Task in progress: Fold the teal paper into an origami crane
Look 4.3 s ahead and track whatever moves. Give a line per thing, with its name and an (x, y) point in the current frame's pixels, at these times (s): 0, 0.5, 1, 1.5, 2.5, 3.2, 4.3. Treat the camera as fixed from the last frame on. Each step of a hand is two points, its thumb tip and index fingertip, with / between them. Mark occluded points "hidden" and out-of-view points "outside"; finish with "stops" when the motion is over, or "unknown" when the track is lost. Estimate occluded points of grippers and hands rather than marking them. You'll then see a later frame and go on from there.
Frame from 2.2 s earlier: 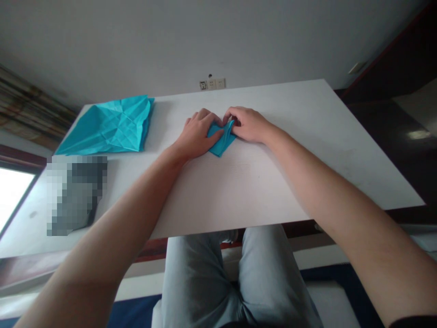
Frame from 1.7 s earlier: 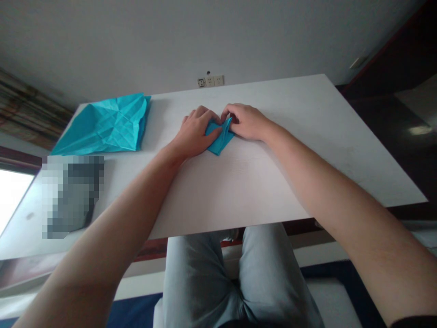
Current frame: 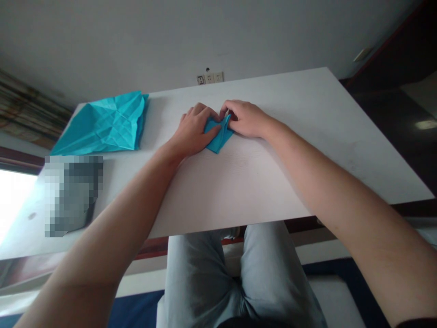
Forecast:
small folded teal origami paper: (218, 135) (221, 135) (221, 135) (221, 135) (222, 133) (220, 130) (213, 127)
left hand: (217, 128)/(219, 121) (218, 129)/(220, 121) (218, 128)/(220, 120) (218, 132)/(220, 119) (224, 130)/(232, 132) (221, 125)/(224, 114) (212, 123)/(197, 119)
right hand: (227, 125)/(219, 120) (228, 124)/(223, 124) (227, 123)/(223, 123) (220, 117)/(223, 118) (224, 115)/(228, 119) (226, 119)/(225, 117) (224, 122)/(224, 114)

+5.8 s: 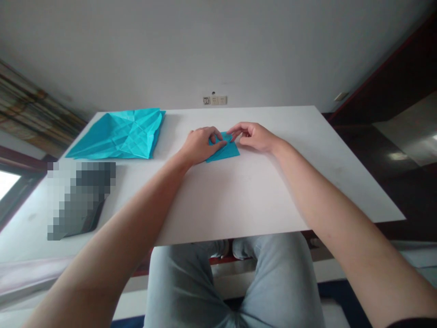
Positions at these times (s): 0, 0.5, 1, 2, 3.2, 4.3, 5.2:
small folded teal origami paper: (223, 147) (228, 145) (229, 147) (228, 142) (233, 144) (232, 152) (232, 150)
left hand: (225, 143)/(221, 142) (230, 145)/(226, 144) (228, 149)/(226, 140) (217, 140)/(216, 124) (227, 153)/(234, 139) (227, 150)/(225, 133) (226, 142)/(222, 138)
right hand: (235, 145)/(228, 136) (234, 141)/(234, 140) (232, 142)/(232, 136) (230, 144)/(229, 140) (238, 134)/(237, 132) (230, 148)/(230, 136) (229, 147)/(234, 140)

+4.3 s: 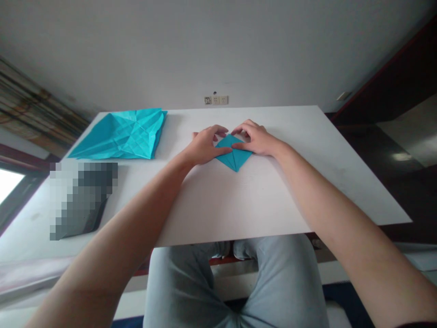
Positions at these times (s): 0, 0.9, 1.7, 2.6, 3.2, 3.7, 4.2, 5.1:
small folded teal origami paper: (233, 152) (233, 151) (233, 144) (235, 138) (238, 145) stops
right hand: (231, 149)/(231, 136) (230, 148)/(235, 141) (237, 134)/(236, 133) (233, 125)/(237, 120) (230, 124)/(234, 132) (235, 120)/(233, 133) (233, 120)/(233, 131) (231, 124)/(232, 133)

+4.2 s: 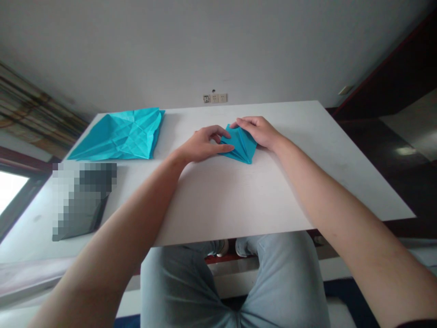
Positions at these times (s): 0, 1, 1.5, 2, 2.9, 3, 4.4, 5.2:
small folded teal origami paper: (238, 145) (239, 144) (237, 141) (236, 133) (233, 140) (232, 141) (232, 136) (232, 136)
left hand: (231, 150)/(228, 140) (233, 148)/(232, 144) (230, 141)/(227, 140) (227, 132)/(221, 131) (219, 147)/(232, 130) (218, 145)/(231, 133) (222, 133)/(218, 140) (221, 132)/(219, 140)

